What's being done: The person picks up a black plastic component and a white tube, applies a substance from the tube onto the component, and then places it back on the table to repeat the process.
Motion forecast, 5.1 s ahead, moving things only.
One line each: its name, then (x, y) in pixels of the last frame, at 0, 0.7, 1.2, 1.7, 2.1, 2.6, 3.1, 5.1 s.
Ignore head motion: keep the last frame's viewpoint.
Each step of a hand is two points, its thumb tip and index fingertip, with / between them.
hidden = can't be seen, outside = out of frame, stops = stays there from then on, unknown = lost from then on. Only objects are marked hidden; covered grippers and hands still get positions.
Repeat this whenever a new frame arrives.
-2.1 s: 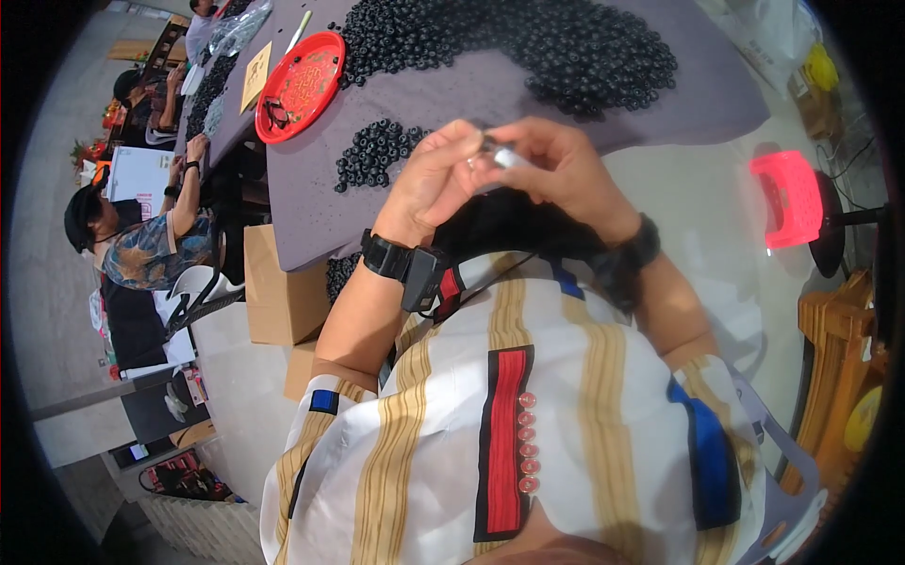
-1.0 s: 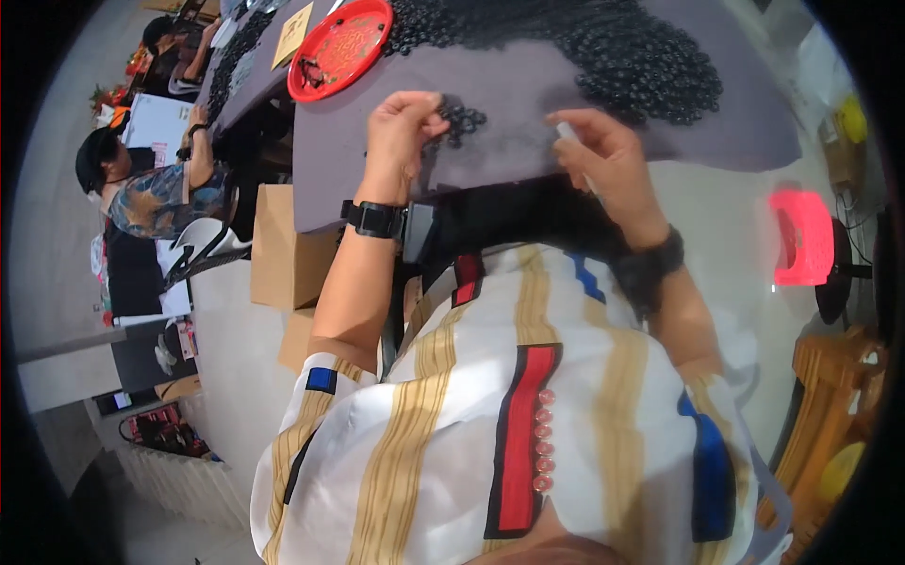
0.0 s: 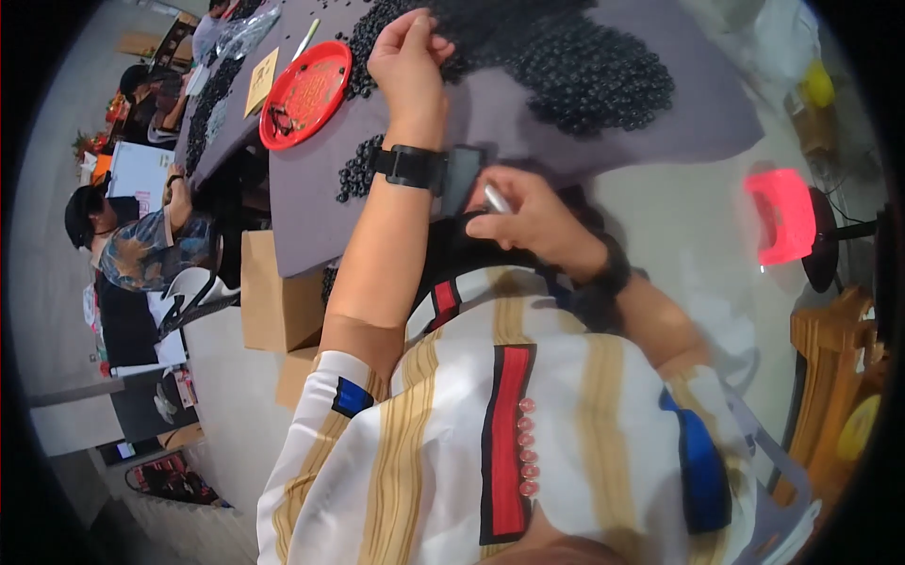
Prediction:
white tube tool with blue end: (499, 202) (519, 181) (553, 160) (511, 90) (528, 55) (515, 65) (487, 91) (500, 194)
left hand: (423, 20)/(426, 15) (483, 30)/(483, 26) (527, 33)/(529, 17) (550, 53)/(547, 40) (540, 34)/(533, 28) (536, 24)/(546, 31) (532, 46)/(533, 41) (402, 54)/(418, 45)
right hand: (473, 229)/(469, 202) (490, 184)/(484, 184) (519, 157)/(532, 100) (481, 110)/(488, 67) (522, 68)/(520, 46) (527, 77)/(505, 48) (496, 102)/(496, 87) (468, 222)/(473, 210)

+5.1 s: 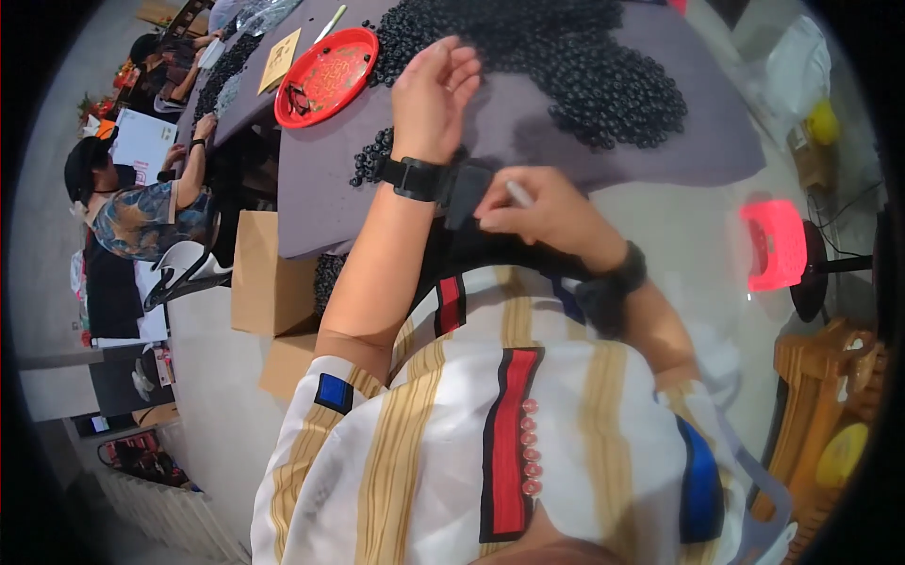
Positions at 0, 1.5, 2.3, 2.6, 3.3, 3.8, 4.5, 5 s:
white tube tool with blue end: (520, 195) (513, 87) (500, 188) (514, 182) (634, 157) (582, 142) (498, 170) (502, 172)
small black plastic component: hidden hidden hidden hidden hidden (472, 104) (457, 154) (459, 145)
left hand: (439, 48)/(455, 42) (599, 101)/(599, 83) (426, 42)/(439, 37) (457, 49)/(470, 48) (546, 112)/(544, 108) (467, 96)/(492, 95) (440, 146)/(462, 140) (443, 141)/(459, 134)
right hand: (488, 219)/(492, 207) (530, 99)/(517, 76) (471, 205)/(486, 212) (483, 195)/(495, 208) (609, 150)/(600, 145) (553, 144)/(542, 130) (498, 179)/(489, 158) (499, 179)/(495, 158)

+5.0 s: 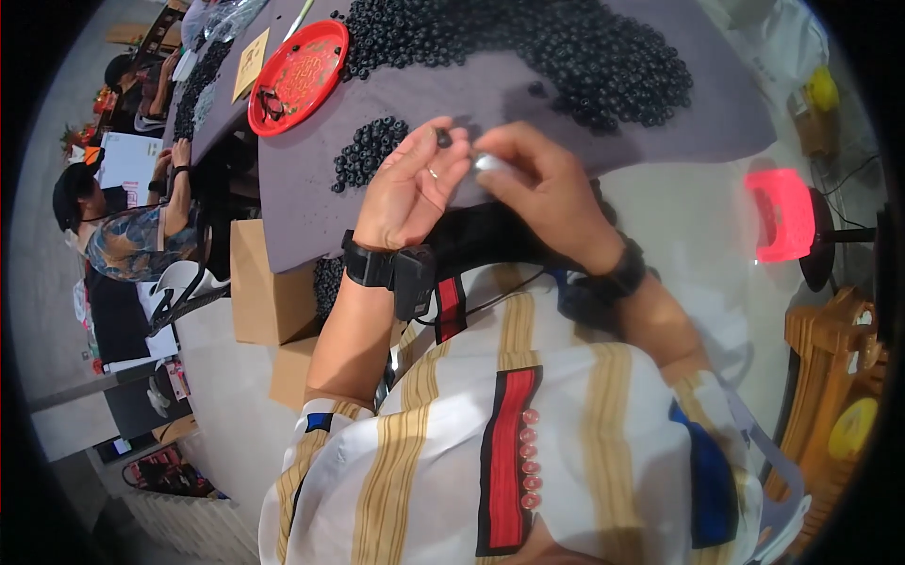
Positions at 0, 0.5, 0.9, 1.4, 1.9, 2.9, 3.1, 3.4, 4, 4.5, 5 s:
white tube tool with blue end: (493, 167) (494, 171) (494, 174) (495, 176) (492, 176) (497, 159) (503, 146) (497, 200) (496, 183) (489, 190) (499, 160)
small black plastic component: (443, 138) (450, 143) (464, 150) (464, 153) (466, 156) (481, 154) (477, 142) (429, 87) (422, 65) (416, 74) (457, 138)
left hand: (424, 135)/(442, 125) (432, 134)/(450, 131) (448, 135)/(462, 138) (443, 142)/(458, 143) (443, 148)/(453, 146) (463, 143)/(477, 129) (458, 133)/(473, 118) (418, 83)/(430, 77) (405, 64)/(411, 56) (399, 73)/(408, 68) (434, 123)/(457, 119)
right hand: (491, 176)/(485, 152) (486, 180)/(487, 154) (485, 182)/(486, 152) (481, 188)/(475, 148) (484, 189)/(474, 154) (494, 168)/(478, 148) (500, 155)/(484, 135) (471, 230)/(460, 174) (464, 207)/(460, 179) (462, 206)/(459, 179) (511, 166)/(507, 136)

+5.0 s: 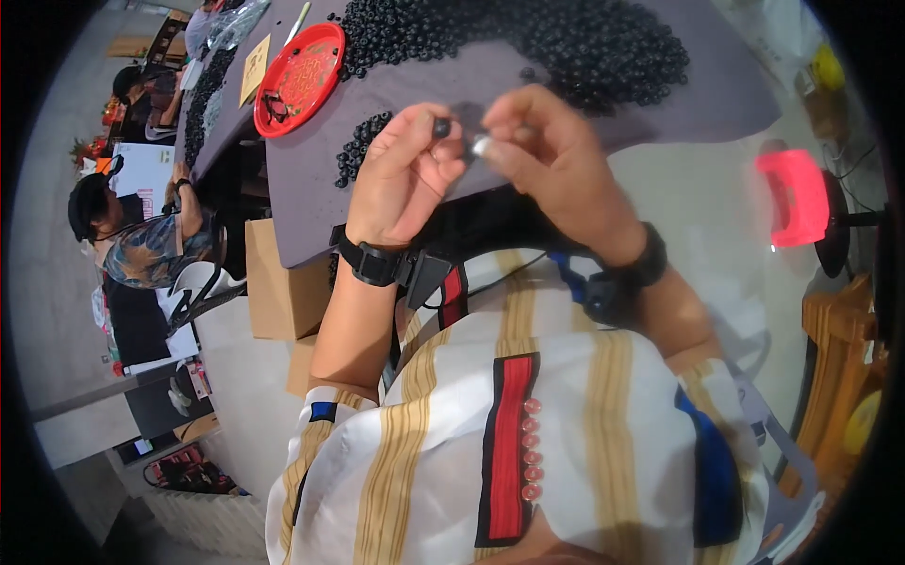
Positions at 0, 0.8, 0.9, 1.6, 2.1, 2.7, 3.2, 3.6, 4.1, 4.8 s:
white tube tool with blue end: (484, 147) (475, 164) (475, 163) (470, 172) (483, 142) (590, 76) (552, 78) (485, 137) stops
small black plastic component: (440, 129) (456, 150) (456, 150) (450, 155) (447, 147) (347, 114) stops
small black plastic component: hidden hidden hidden hidden hidden (532, 73) (531, 64) (463, 112) (465, 126) (464, 136)
left hand: (419, 116)/(441, 111) (430, 137)/(446, 128) (431, 137)/(447, 127) (432, 143)/(448, 125) (422, 133)/(433, 121) (446, 81)/(443, 70) (515, 68)/(512, 63) (450, 111)/(472, 98) (445, 120)/(465, 100) (445, 129)/(467, 104)
right hand: (495, 152)/(490, 123) (484, 173)/(466, 144) (484, 173)/(466, 144) (476, 178)/(459, 148) (494, 148)/(483, 127) (577, 77)/(571, 51) (556, 85)/(550, 60) (495, 149)/(486, 110) (490, 154)/(472, 117) (491, 155)/(471, 125)

